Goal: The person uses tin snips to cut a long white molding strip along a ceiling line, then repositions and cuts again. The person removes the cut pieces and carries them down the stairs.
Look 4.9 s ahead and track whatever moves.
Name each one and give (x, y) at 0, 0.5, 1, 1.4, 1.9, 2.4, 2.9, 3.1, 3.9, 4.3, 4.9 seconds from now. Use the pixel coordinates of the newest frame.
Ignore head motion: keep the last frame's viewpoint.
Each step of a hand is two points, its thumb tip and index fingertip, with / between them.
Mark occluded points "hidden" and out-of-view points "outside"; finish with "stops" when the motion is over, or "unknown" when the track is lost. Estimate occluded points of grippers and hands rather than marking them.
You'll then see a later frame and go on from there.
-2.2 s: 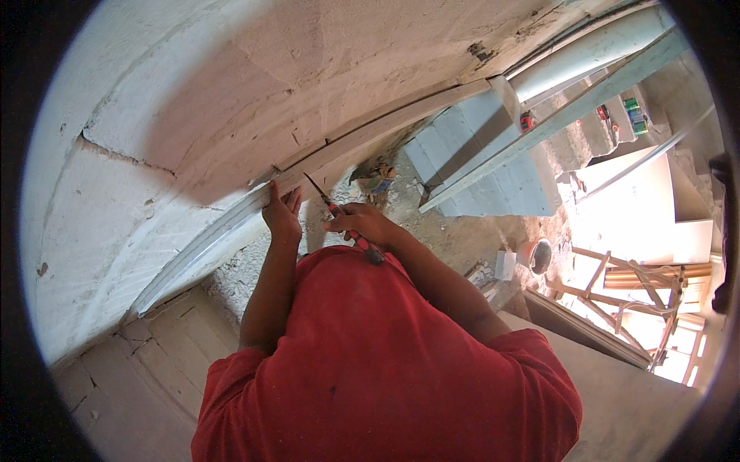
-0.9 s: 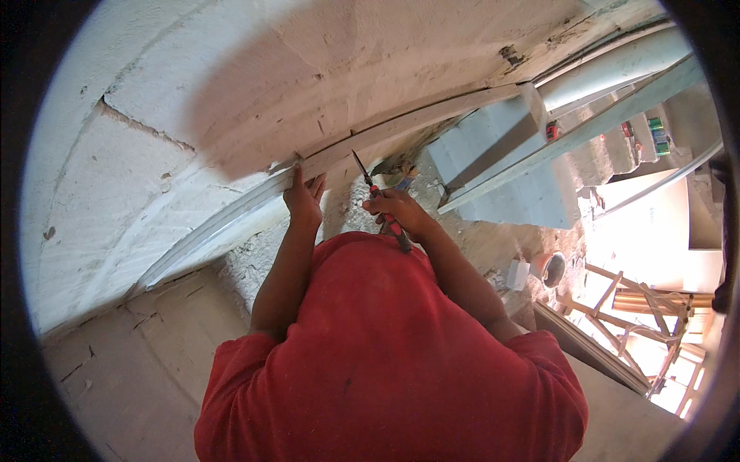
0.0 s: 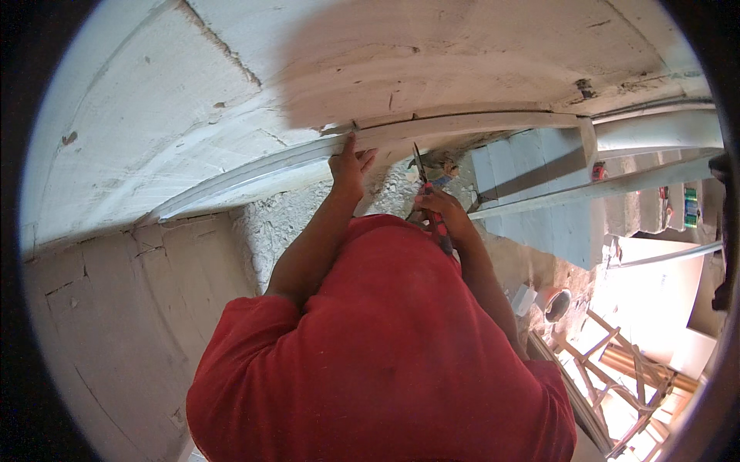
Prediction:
red-handled tin snips: (431, 196) (412, 179) (384, 173) (374, 177) (384, 178) (383, 180) (373, 175) stops
right hand: (421, 199)/(418, 200) (402, 185)/(401, 185) (369, 176)/(377, 185) (359, 178)/(368, 190) (372, 177)/(373, 193) (378, 188)/(374, 195) (368, 186)/(376, 197) stops

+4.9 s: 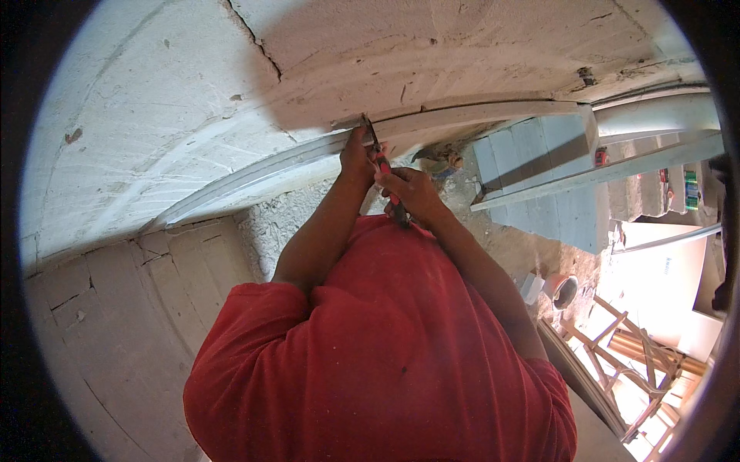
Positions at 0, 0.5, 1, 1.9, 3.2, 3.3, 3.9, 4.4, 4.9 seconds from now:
red-handled tin snips: (385, 167) (385, 169) (442, 197) (397, 153) (400, 148) (400, 149) stops
left hand: (357, 126)/(369, 129) (358, 125)/(369, 127) (361, 127)/(367, 131) (359, 130)/(367, 144) (354, 159)/(351, 148) (359, 170)/(354, 164) (366, 154)/(367, 157) (362, 140)/(358, 126) (362, 151)/(353, 138)
right hand: (379, 175)/(385, 190) (382, 177)/(386, 194) (432, 189)/(433, 185) (400, 135)/(394, 134) (398, 137)/(391, 138) stops

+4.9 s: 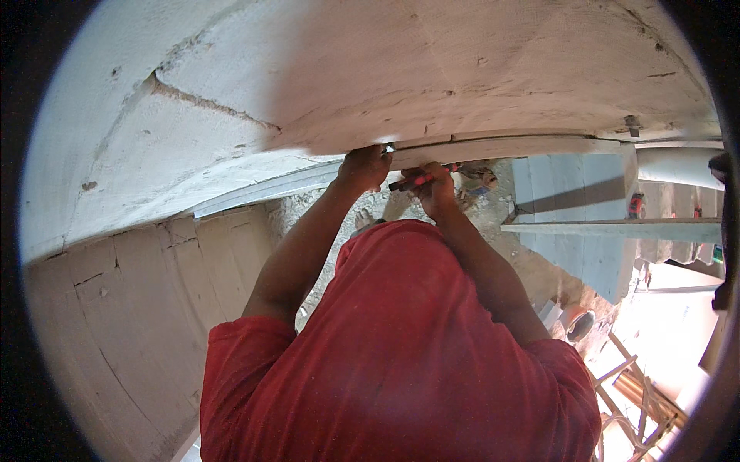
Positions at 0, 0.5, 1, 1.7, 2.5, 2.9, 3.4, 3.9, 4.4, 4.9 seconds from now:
red-handled tin snips: (423, 178) (424, 175) (425, 173) (425, 174) (429, 203) (428, 199) stops
long white molding strip: (398, 158) (400, 156) (399, 154) (399, 157) (400, 188) stops
left hand: (389, 170)/(381, 155) (392, 155)/(387, 155) (386, 155)/(388, 152) (369, 182)/(381, 156) (400, 183)/(384, 192) (400, 180)/(386, 188) (399, 182)/(389, 185) stops
right hand: (427, 164)/(419, 165) (428, 161)/(418, 160) (426, 160)/(419, 160) (427, 161)/(417, 160) (434, 188)/(426, 183) (432, 184)/(425, 180) stops

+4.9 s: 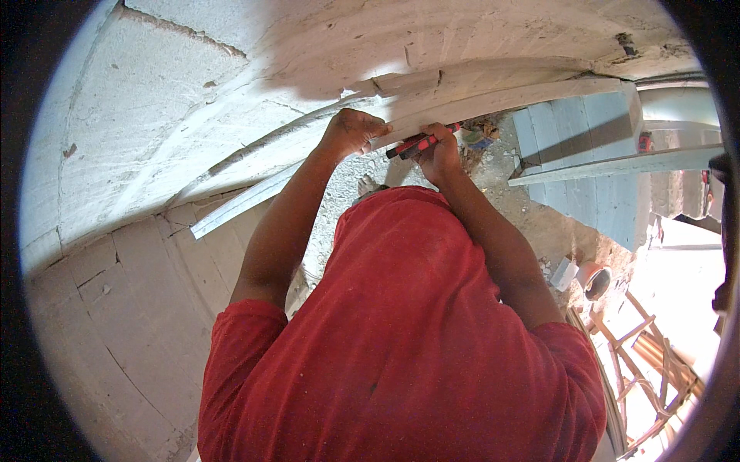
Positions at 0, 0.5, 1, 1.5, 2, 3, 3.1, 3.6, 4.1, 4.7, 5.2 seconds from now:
red-handled tin snips: (424, 140) (425, 138) (424, 140) (425, 139) (432, 143) (430, 214) (436, 226) (467, 330) (460, 340) (458, 346) (449, 369)
long white molding strip: (394, 129) (395, 126) (395, 128) (395, 128) (397, 129) (384, 178) (385, 188) (387, 267) (354, 294) (436, 341) (497, 374)
left hand: (393, 130)/(384, 129) (389, 123)/(380, 126) (392, 129)/(384, 127) (392, 130)/(377, 124) (388, 127)/(384, 126) (377, 174)/(370, 175) (378, 187)/(371, 184) (387, 265)/(380, 264) (357, 297)/(345, 289) (442, 349)/(424, 333) (502, 382)/(490, 364)
right hand: (426, 126)/(416, 124) (425, 124)/(416, 123) (426, 126)/(416, 123) (427, 125)/(416, 122) (433, 128)/(422, 121) (434, 206)/(429, 199) (438, 221)/(434, 213) (479, 327)/(473, 318) (474, 341)/(467, 330) (471, 344)/(466, 335) (459, 371)/(455, 363)

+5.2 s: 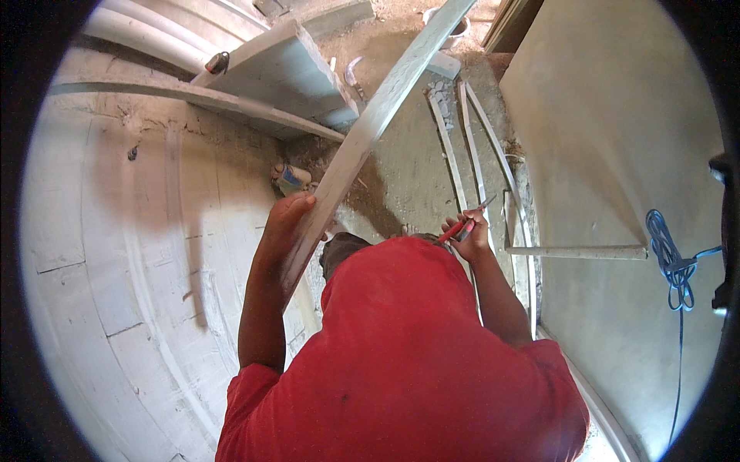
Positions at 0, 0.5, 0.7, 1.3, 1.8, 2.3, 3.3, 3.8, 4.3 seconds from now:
red-handled tin snips: (466, 224) (455, 180) (450, 147) (389, 68) (345, 7) outside (304, 2) (302, 5) (297, 2)
long white molding strip: (325, 199) (311, 80) (303, 45) (272, 35) (268, 20) (260, 20) (269, 25) stops
left hand: (310, 198)/(324, 207) (297, 73)/(310, 88) (292, 34)/(304, 49) (262, 31)/(274, 44) (260, 15)/(270, 25) (255, 15)/(260, 27) (274, 26)/(266, 33) stops
right hand: (468, 211)/(460, 215) (452, 171)/(444, 171) (442, 137)/(440, 139) (382, 63)/(383, 68) (339, 8)/(340, 17) outside/(320, 6) (304, 2)/(307, 10) (301, 6)/(308, 10) (291, 2)/(299, 9)

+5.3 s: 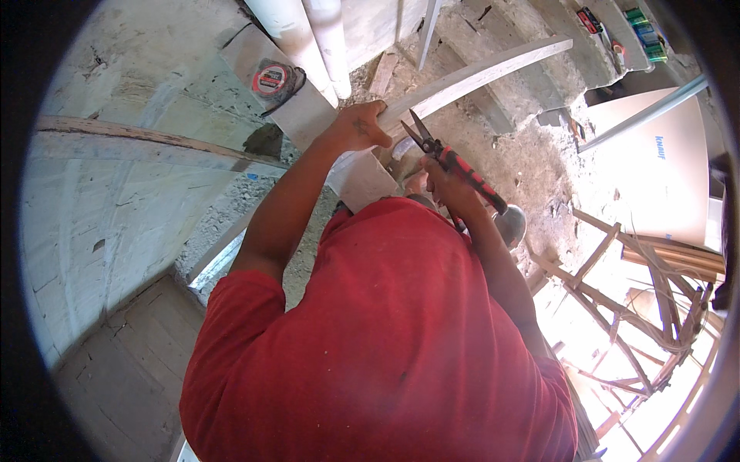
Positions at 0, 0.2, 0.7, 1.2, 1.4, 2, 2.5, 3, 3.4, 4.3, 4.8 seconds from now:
red-handled tin snips: (451, 163) (454, 159) (452, 164) (445, 161) (450, 160) (449, 160) (453, 131) (448, 155) (450, 178) (444, 200) (429, 194)
long white molding strip: (392, 120) (392, 121) (394, 121) (393, 122) (395, 124) (395, 124) (390, 120) (395, 127) (400, 140) (393, 120) (392, 120)
left hand: (386, 144)/(380, 114) (387, 144)/(382, 114) (387, 147)/(385, 116) (386, 148)/(385, 120) (387, 149)/(386, 120) (386, 148)/(385, 119) (387, 142)/(379, 122) (386, 143)/(381, 126) (385, 146)/(387, 134) stops
right hand: (426, 160)/(425, 175) (431, 158)/(421, 170) (427, 164)/(423, 172) (423, 157)/(429, 168) (429, 156)/(436, 165) (430, 158)/(438, 166) (433, 146)/(438, 152) (436, 156)/(445, 160) (424, 183)/(431, 179) (467, 199)/(446, 178) (421, 216)/(442, 166)

